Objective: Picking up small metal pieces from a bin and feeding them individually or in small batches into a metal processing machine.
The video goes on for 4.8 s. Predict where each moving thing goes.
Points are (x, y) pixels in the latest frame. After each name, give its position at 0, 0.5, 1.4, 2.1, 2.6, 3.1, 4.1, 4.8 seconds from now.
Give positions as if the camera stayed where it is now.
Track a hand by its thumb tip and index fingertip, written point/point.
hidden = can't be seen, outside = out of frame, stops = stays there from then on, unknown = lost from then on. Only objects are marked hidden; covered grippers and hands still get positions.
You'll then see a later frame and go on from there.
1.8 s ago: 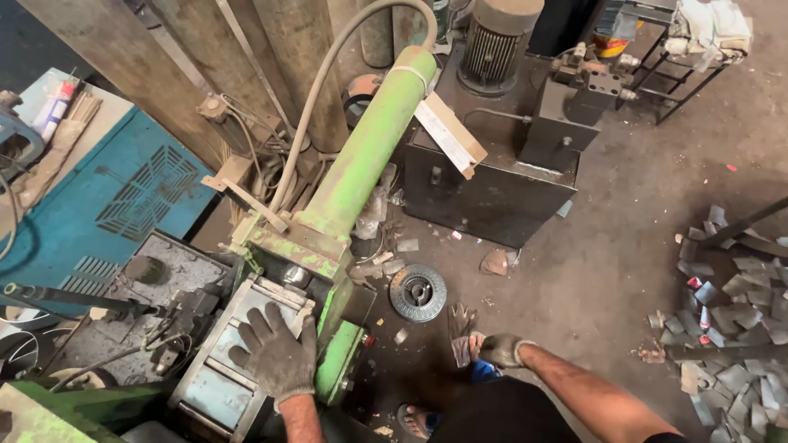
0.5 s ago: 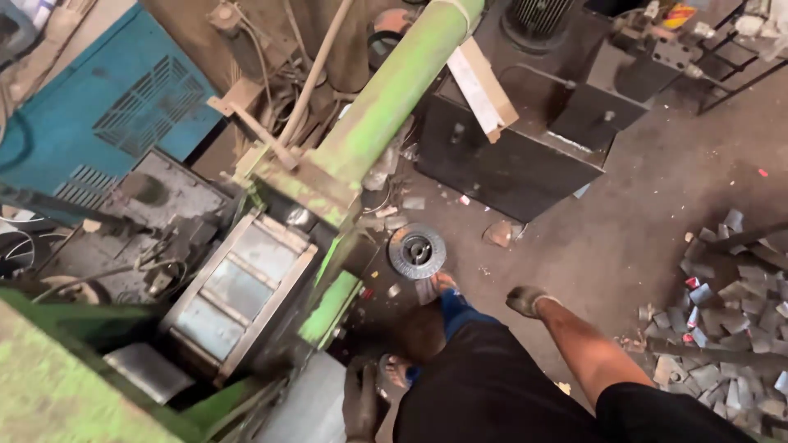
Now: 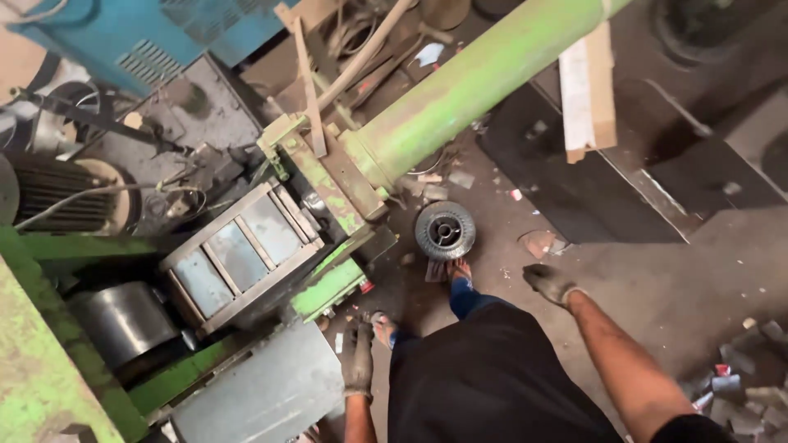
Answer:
left hand: (363, 325)/(363, 319) (381, 402)/(376, 395) outside outside outside outside outside outside
right hand: (524, 275)/(524, 272) (546, 280)/(549, 290) (333, 351)/(329, 355) (319, 365)/(317, 362) (414, 343)/(401, 335) unknown

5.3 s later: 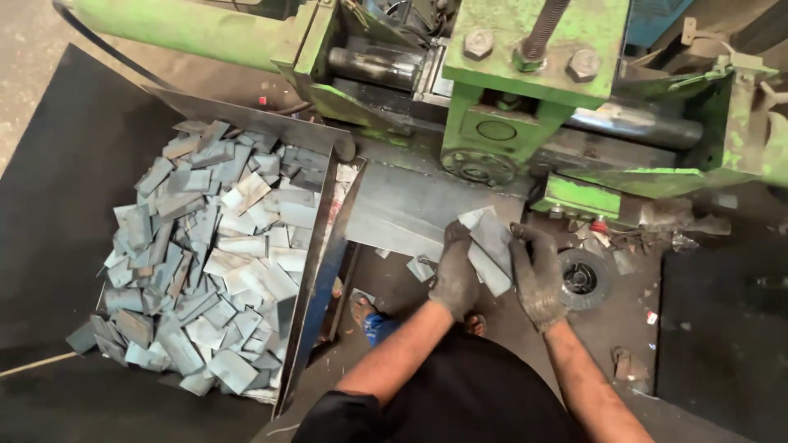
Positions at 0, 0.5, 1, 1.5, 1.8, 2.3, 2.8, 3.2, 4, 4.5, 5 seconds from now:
small metal plate: (573, 71) (573, 71) (573, 71) (404, 69) (396, 77) (445, 205) (435, 197) (437, 195) stops
small metal plate: (404, 50) (404, 50) (404, 50) (404, 50) (404, 50) (404, 50) (404, 50) (404, 50) (446, 205) (461, 196) (458, 196)
stack of metal plates: (490, 250) (429, 293) (382, 262) (323, 252) (326, 251) (345, 246) (345, 254) (341, 256) (359, 249) (356, 250) (353, 261)
left hand: (462, 230)/(472, 221) (413, 267)/(429, 257) (393, 244)/(411, 242) (326, 241)/(330, 229) (333, 240)/(339, 236) (355, 243)/(361, 242) (353, 250)/(355, 253) (348, 249)/(350, 256) (365, 250)/(366, 256) (364, 249)/(368, 241) (362, 257)/(364, 261)
right hand: (514, 245)/(517, 228) (444, 308)/(429, 261) (367, 271)/(355, 208) (377, 71)/(403, 69) (395, 77)/(400, 61) (445, 207)/(456, 197) (424, 217)/(445, 195) (377, 115)/(401, 83) (460, 220)/(464, 211) (468, 214)/(476, 198) (464, 209)/(472, 192)

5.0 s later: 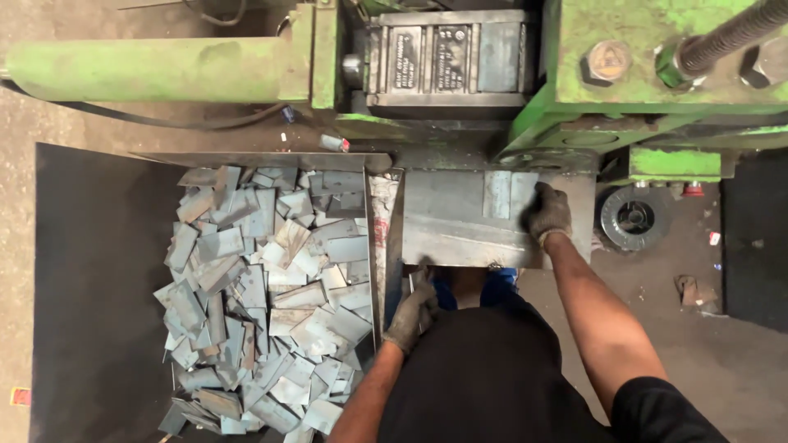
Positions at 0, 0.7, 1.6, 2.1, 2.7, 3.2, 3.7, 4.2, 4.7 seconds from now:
small metal plate: (499, 57) (507, 41) (555, 193) (550, 195) (543, 200) stops
stack of metal plates: (419, 293) (407, 300) (473, 195) (464, 196) (465, 239) (417, 81) (454, 82) hidden hidden
small metal plate: hidden hidden hidden hidden hidden hidden hidden (519, 61) (535, 55)
left hand: (428, 287)/(430, 289) (414, 291)/(420, 302) (485, 198)/(475, 179) (478, 201)/(465, 179) (475, 237)/(476, 215) (386, 266)/(396, 242) (384, 271)/(399, 251) (396, 270)/(410, 248) (404, 266)/(415, 247)
right hand: (530, 205)/(536, 182) (495, 77)/(503, 49) (556, 210)/(571, 190) (538, 226)/(557, 178) (470, 263)/(444, 202) (430, 108)/(401, 28) (474, 103)/(439, 38) (519, 75)/(514, 43) (470, 81)/(474, 46)

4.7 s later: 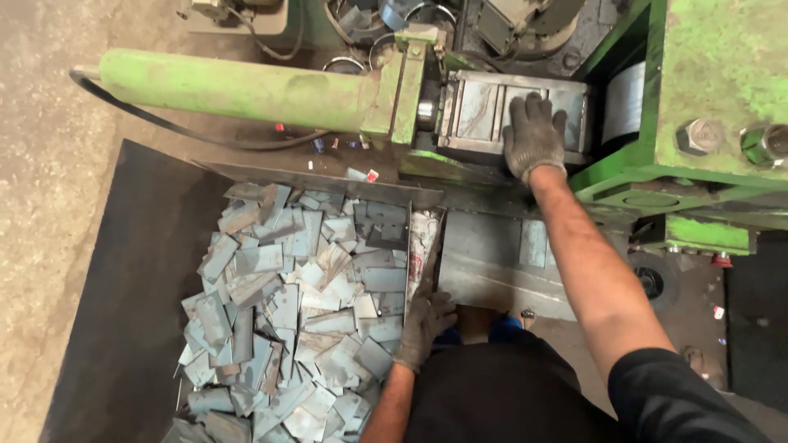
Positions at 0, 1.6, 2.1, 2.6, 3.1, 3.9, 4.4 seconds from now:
stack of metal plates: hidden hidden hidden (273, 362) (288, 396) (470, 314) (573, 353)
left hand: (421, 299)/(431, 282) (418, 317)/(416, 300) (325, 327)/(280, 353) (297, 348)/(283, 340) (260, 393)/(274, 371) (446, 306)/(474, 298) (563, 351)/(574, 348)
right hand: (505, 131)/(512, 102) (609, 229)/(599, 221) (411, 289)/(406, 264) (311, 302)/(308, 276) (298, 310)/(290, 282) (471, 326)/(486, 290) (575, 392)/(590, 323)

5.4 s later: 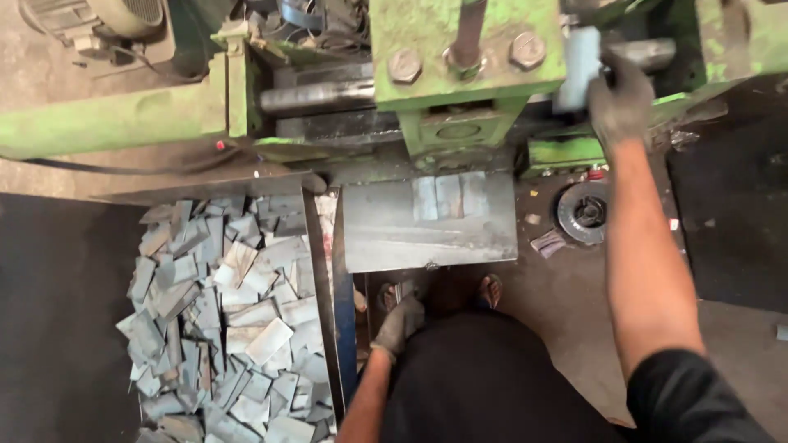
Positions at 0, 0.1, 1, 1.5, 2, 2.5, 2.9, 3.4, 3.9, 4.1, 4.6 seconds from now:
small metal plate: hidden hidden hidden hidden hidden hidden hidden hidden (554, 121) (465, 224) (409, 214)
small metal plate: hidden hidden hidden hidden (588, 65) (451, 206) stops
small metal plate: (579, 69) (568, 139) (476, 198) stops
stack of metal plates: (399, 295) (401, 300) (383, 327) (385, 313) (385, 312) (386, 310) (382, 316) (380, 309) (380, 314) (377, 310) (357, 331)
left hand: (411, 307)/(416, 308) (410, 307)/(418, 307) (391, 332)/(399, 329) (397, 321)/(401, 325) (396, 320)/(401, 321) (398, 317)/(400, 320) (390, 322)/(397, 321) (391, 317)/(397, 316) (387, 318)/(390, 320) (385, 318)/(390, 321) (362, 333)/(371, 324)
right hand: (592, 84)/(593, 62) (578, 159)/(577, 140) (476, 221)/(489, 196) (551, 103)/(565, 96) (604, 70)/(600, 58) (463, 207)/(464, 195) (456, 211)/(465, 192) (546, 79)/(544, 71) (557, 133)/(560, 119) (480, 232)/(482, 220) (417, 218)/(426, 202)

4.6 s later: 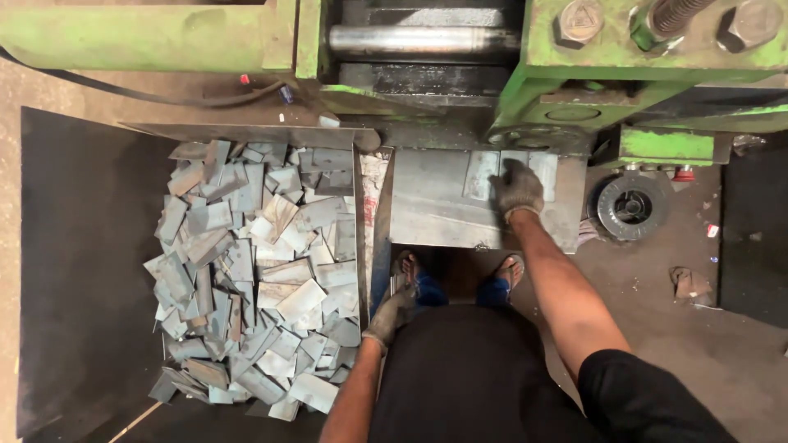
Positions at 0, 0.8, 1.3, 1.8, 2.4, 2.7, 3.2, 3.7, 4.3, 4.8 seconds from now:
small metal plate: (484, 176) (501, 172) stops
stack of metal plates: (400, 288) (527, 258) outside (776, 42) (695, 45) (697, 30) (697, 30) hidden hidden hidden
left hand: (408, 292)/(415, 284) (521, 255)/(529, 259) (648, 217)/(667, 220) (576, 223)/(587, 216) (565, 222)/(577, 216) (554, 222)/(569, 217) (552, 228)/(568, 221) (551, 227)/(561, 215) (443, 284)/(465, 279) (338, 307)/(318, 297)
right hand: (488, 181)/(501, 165) (530, 295)/(553, 224) outside (784, 88)/outside (691, 70)/(683, 12) (725, 54)/(741, 12) (787, 43)/outside outside (655, 155)/(657, 161) (626, 206)/(624, 190)

